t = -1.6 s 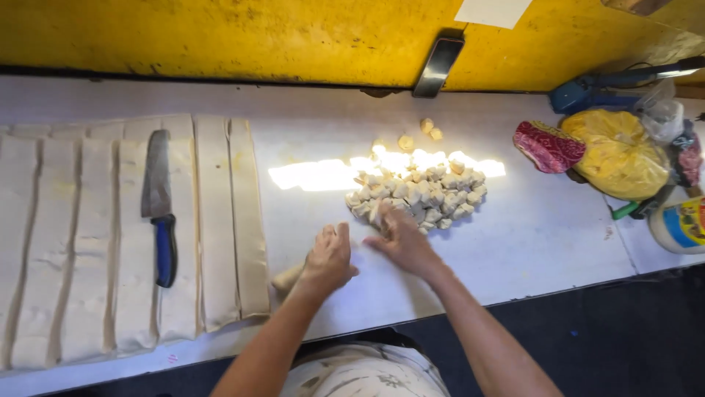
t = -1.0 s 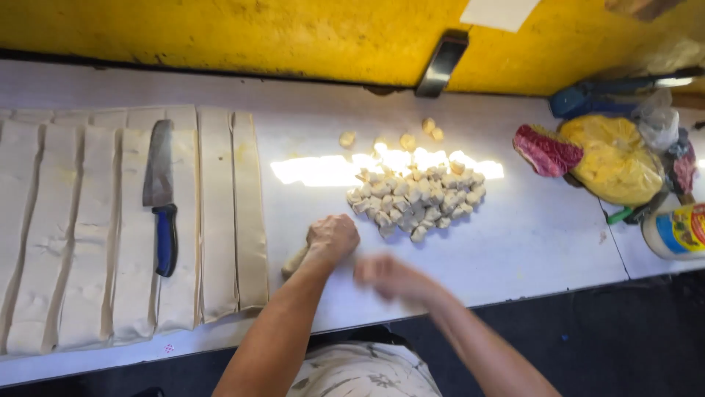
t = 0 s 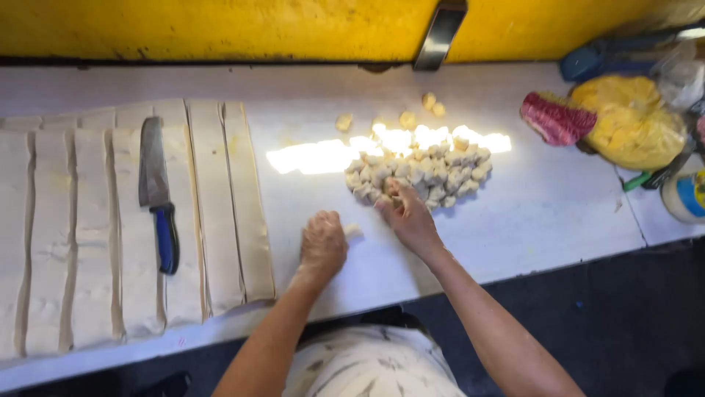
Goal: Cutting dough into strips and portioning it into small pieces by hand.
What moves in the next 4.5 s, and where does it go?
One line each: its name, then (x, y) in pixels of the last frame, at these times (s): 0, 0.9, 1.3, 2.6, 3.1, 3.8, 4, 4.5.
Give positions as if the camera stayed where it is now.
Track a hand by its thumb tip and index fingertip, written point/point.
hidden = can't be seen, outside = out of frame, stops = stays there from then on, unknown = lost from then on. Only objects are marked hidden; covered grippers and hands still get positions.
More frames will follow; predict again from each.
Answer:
short dough rope: (339, 234) (345, 231) (361, 229) (343, 234) (333, 242) (309, 189) hidden hidden
left hand: (348, 249)/(341, 224) (345, 240)/(338, 229) (361, 216)/(349, 230) (358, 241)/(347, 209) (331, 255)/(328, 217) (328, 187)/(310, 203) (351, 248)/(331, 256) (316, 248)/(312, 246)
right hand: (367, 213)/(376, 194) (365, 204)/(362, 209) (363, 244)/(363, 253) (372, 233)/(389, 200) (347, 224)/(346, 238) (398, 254)/(396, 235) (424, 224)/(430, 206) (298, 174)/(292, 163)

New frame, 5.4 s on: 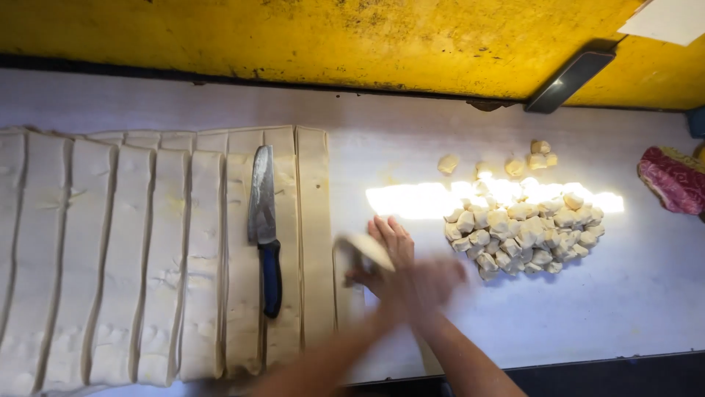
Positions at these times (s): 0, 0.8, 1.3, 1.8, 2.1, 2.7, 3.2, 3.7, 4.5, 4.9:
long dough strip: (367, 256) (415, 317) (385, 304) (394, 317) (394, 340) (382, 343) (385, 347) (370, 320) (373, 319) (379, 320)
left hand: (457, 243)/(435, 255) (498, 349)/(505, 321) (460, 340)/(453, 332) (436, 360)/(426, 350) (519, 363)/(518, 336) (531, 351)/(511, 352) (497, 342)/(492, 331) (494, 320)/(482, 313) (481, 338)/(470, 317) (479, 351)/(470, 346)
right hand: (370, 242)/(372, 239) (501, 369)/(510, 338) (481, 341)/(504, 316) (490, 318)/(489, 287) (531, 346)/(535, 321) (532, 332)/(527, 348) (548, 333)/(532, 325) outside (524, 380)/(518, 362) (481, 324)/(478, 340)

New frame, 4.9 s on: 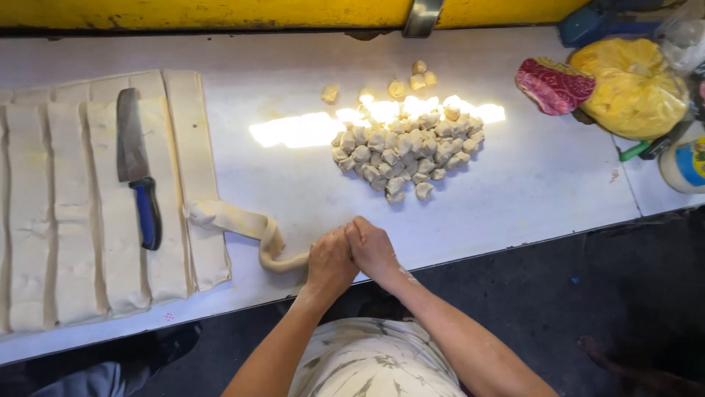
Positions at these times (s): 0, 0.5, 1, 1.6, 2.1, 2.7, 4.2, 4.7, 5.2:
long dough strip: (270, 243) (271, 239) (267, 234) (265, 235) (259, 223) (259, 230) (249, 224) (305, 235) (288, 204)
left hand: (356, 248)/(348, 246) (334, 247)/(329, 239) (341, 219)/(333, 227) (342, 238)/(338, 238) (314, 236)/(308, 226) (335, 227)/(324, 214) (324, 233)/(321, 214) (320, 239)/(301, 236) (299, 174)/(286, 150)
right hand: (352, 222)/(355, 239) (367, 213)/(368, 206) (344, 268)/(337, 275) (338, 219)/(338, 227) (346, 204)/(346, 200) (336, 243)/(346, 234) (304, 248)/(311, 235) (331, 247)/(331, 222) (300, 196)/(302, 175)

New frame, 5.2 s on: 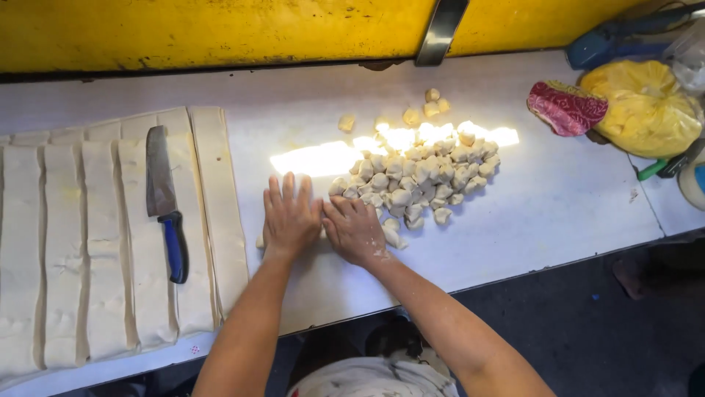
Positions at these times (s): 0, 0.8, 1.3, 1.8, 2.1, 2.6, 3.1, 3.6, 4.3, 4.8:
long dough strip: (308, 232) (319, 277) (312, 275) (306, 276) (302, 278) (294, 280) (286, 285) (289, 277) (281, 278) (295, 259)
left hand: (319, 202)/(306, 179) (382, 276)/(380, 258) (384, 251)/(378, 243) (364, 268)/(360, 260) (373, 243)/(363, 246) (351, 268)/(346, 257) (351, 259)/(345, 237) (348, 249)/(345, 252) (335, 262)/(327, 254) (314, 259)/(311, 250)
right hand: (321, 224)/(322, 203) (392, 247)/(388, 259) (381, 349)/(377, 339) (366, 242)/(369, 252) (372, 266)/(377, 274) (352, 245)/(350, 248) (349, 261)/(350, 231) (345, 235)/(351, 247) (329, 239)/(335, 253) (349, 228)/(359, 209)

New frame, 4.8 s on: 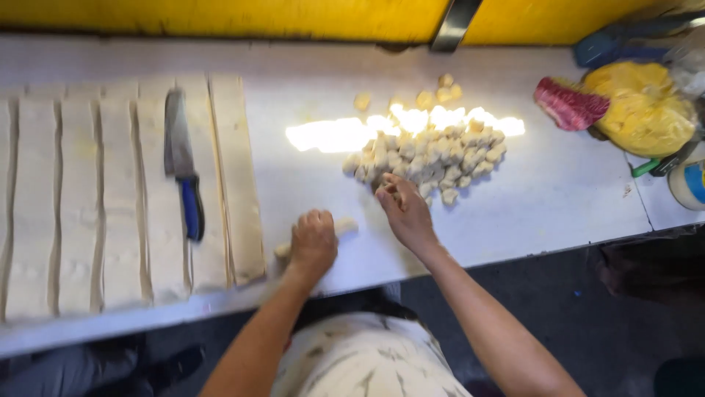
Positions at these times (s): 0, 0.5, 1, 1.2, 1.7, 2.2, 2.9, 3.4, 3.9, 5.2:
long dough strip: (313, 239) (301, 249) (321, 243) (305, 257) (323, 233) (340, 232) (332, 240) (311, 215) (348, 240) (340, 249)
left hand: (331, 241)/(329, 232) (351, 225)/(345, 236) (331, 249)/(327, 233) (340, 240)/(336, 243) (325, 246)/(318, 237) (340, 227)/(335, 243) (332, 255)/(332, 238) (327, 220)/(311, 217) (349, 248)/(349, 227) (332, 239)/(345, 259)
right hand: (372, 207)/(380, 191) (354, 237)/(354, 250) (338, 223)/(338, 231) (335, 222)/(342, 236) (356, 217)/(358, 203) (344, 234)/(345, 241) (333, 227)/(335, 239) (343, 272)/(349, 256) (350, 216)/(352, 232) (349, 228)/(351, 246)

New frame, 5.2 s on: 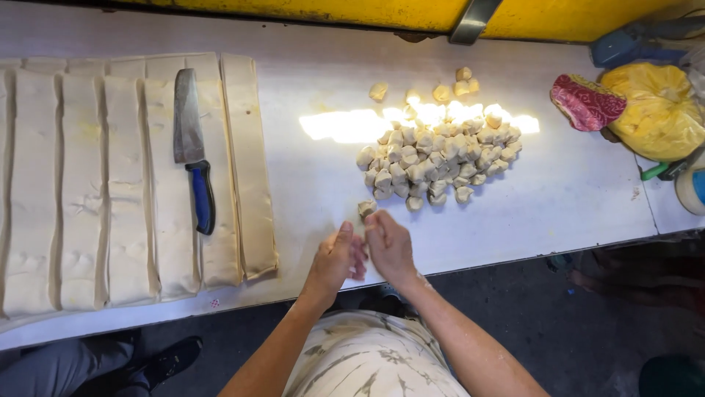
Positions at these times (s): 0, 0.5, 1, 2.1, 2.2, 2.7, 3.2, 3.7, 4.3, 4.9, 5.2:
long dough strip: (251, 165) (251, 165) (251, 165) (255, 181) (266, 174) (303, 231) (388, 232) (379, 235) (357, 221) (314, 250) (296, 227)
left hand: (351, 226)/(363, 247) (426, 274)/(413, 287) (341, 233)/(338, 233) (283, 79)/(267, 83) (295, 104)/(284, 109) (230, 215)/(199, 162) (371, 234)/(350, 216) (345, 222)/(346, 198) (338, 229)/(320, 199) (359, 277)/(356, 233) (366, 220)/(362, 197)
right hand: (370, 216)/(370, 234) (375, 202)/(380, 200) (399, 132)/(403, 107) (269, 142)/(274, 117) (277, 159)/(272, 128) (411, 307)/(398, 272) (361, 248)/(367, 214) (342, 250)/(346, 216) (367, 253)/(381, 217) (381, 283)/(393, 243) (368, 237)/(367, 209)

